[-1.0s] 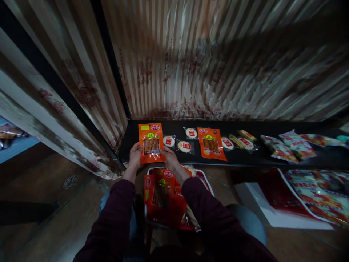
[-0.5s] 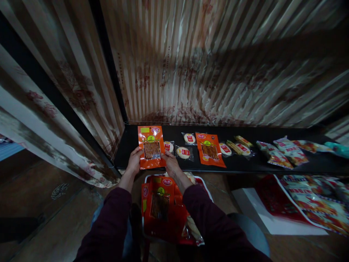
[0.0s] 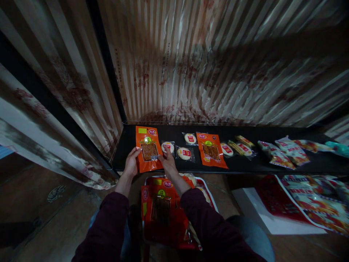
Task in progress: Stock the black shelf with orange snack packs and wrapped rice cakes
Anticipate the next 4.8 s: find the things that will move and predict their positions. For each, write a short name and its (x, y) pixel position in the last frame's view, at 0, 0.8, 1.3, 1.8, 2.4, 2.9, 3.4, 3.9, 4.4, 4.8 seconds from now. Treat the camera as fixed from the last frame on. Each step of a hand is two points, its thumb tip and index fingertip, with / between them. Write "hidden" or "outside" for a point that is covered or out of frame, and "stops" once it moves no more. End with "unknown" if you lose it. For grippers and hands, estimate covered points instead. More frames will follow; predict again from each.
orange snack pack: (148, 148) (146, 139) (150, 139) (145, 143) (139, 141) (136, 135) (135, 131) (134, 128) stops
left hand: (142, 150)/(141, 148) (145, 148)/(145, 145) (149, 150)/(150, 145) (141, 149)/(135, 145) (135, 146)/(130, 139) (130, 139)/(127, 134) (128, 135)/(124, 131) (127, 136)/(127, 133) (127, 137)/(129, 134) (132, 140)/(132, 135)
right hand: (159, 155)/(161, 145) (146, 147)/(144, 140) (151, 145)/(148, 144) (149, 144)/(149, 145) (142, 143)/(143, 143) (138, 140)/(139, 138) (139, 136)/(139, 133) (138, 133)/(138, 131) (138, 133)/(137, 132) (138, 133)/(139, 127)

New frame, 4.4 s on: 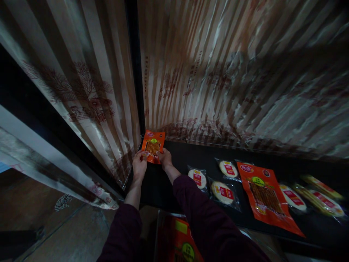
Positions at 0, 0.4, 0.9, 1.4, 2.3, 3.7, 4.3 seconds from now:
orange snack pack: (266, 197) (266, 197) (266, 197) (266, 197) (266, 197) (265, 239) (250, 256)
left hand: (144, 157)/(147, 153) (149, 161)/(150, 154) (149, 161)/(150, 156) (149, 161)/(149, 156) (196, 207)/(201, 196) outside/(263, 258) outside
right hand: (157, 152)/(156, 150) (157, 152)/(158, 145) (155, 154)/(161, 143) (153, 154)/(155, 146) (203, 195)/(194, 185) outside outside

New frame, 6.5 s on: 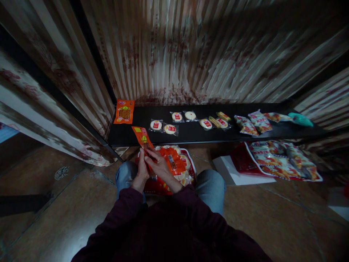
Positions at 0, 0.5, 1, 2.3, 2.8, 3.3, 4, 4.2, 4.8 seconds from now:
orange snack pack: (145, 142) (146, 145) (147, 149) (145, 145) (142, 141) (144, 141) (137, 139) (134, 139) (127, 136)
left hand: (141, 149)/(148, 146) (142, 149)/(147, 146) (142, 151)/(148, 147) (141, 150)/(146, 148) (142, 150)/(145, 146) (145, 148)/(141, 141) unknown
right hand: (145, 157)/(144, 150) (152, 157)/(147, 153) (158, 152)/(160, 143) (145, 159)/(148, 144) (140, 161)/(144, 141) (145, 148)/(142, 141) (141, 139)/(140, 139) (139, 138)/(137, 138) (129, 137)/(129, 135)

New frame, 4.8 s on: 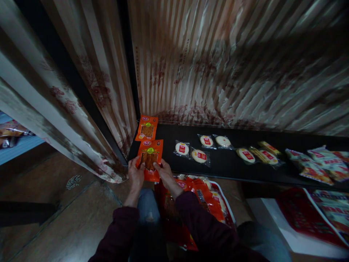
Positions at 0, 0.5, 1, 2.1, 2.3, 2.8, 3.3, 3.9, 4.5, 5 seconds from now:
orange snack pack: (149, 159) (146, 150) (146, 143) (148, 132) (148, 131) (147, 130) (148, 130) (148, 129) (147, 133) (147, 133)
left hand: (141, 163)/(140, 157) (139, 158)/(138, 150) (140, 151)/(138, 142) (144, 140)/(141, 133) (144, 139)/(141, 132) (144, 137)/(141, 131) (145, 136)/(142, 130) (147, 137)/(146, 133) (148, 150)/(149, 146) (159, 174)/(158, 164)
right hand: (153, 162)/(152, 160) (151, 157)/(151, 152) (152, 150)/(151, 148) (154, 140)/(154, 136) (154, 139)/(154, 136) (153, 138)/(154, 135) (153, 137)/(155, 133) (152, 137)/(153, 133) (156, 161)/(153, 157) (165, 181)/(158, 176)

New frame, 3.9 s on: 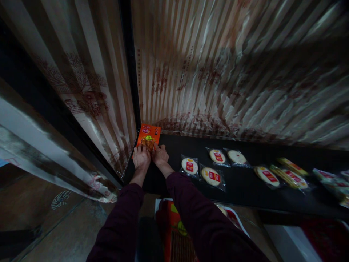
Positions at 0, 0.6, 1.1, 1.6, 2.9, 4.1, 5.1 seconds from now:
orange snack pack: (179, 235) (179, 235) (179, 235) (182, 248) (176, 250) outside outside
left hand: (146, 150)/(145, 145) (148, 167)/(149, 161) (161, 201)/(161, 187) (182, 255)/(174, 231) outside/(181, 240) (182, 253)/(192, 248) (187, 260)/(190, 250)
right hand: (153, 150)/(154, 145) (158, 183)/(154, 177) (170, 212)/(161, 204) (214, 251)/(206, 235) outside/(180, 254) outside/(209, 256) outside

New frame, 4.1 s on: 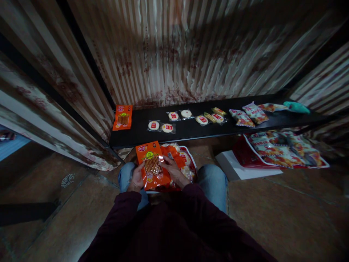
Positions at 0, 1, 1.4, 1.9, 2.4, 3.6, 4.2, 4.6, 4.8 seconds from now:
orange snack pack: (152, 165) (155, 161) (153, 160) (152, 154) (153, 149) (149, 157) (149, 158) (151, 150) (151, 149)
left hand: (147, 162)/(153, 160) (148, 162)/(151, 160) (148, 161)/(152, 157) (146, 160)/(147, 153) (154, 157)/(146, 148) (145, 156)/(151, 154) (145, 157)/(153, 155) (152, 159)/(152, 153) (156, 161)/(153, 152)
right hand: (159, 163)/(158, 158) (161, 161)/(160, 158) (160, 161)/(159, 158) (159, 157)/(159, 154) (158, 156)/(157, 151) (158, 159)/(157, 151) (159, 159)/(156, 152) (151, 160)/(151, 150) (152, 161)/(150, 151)

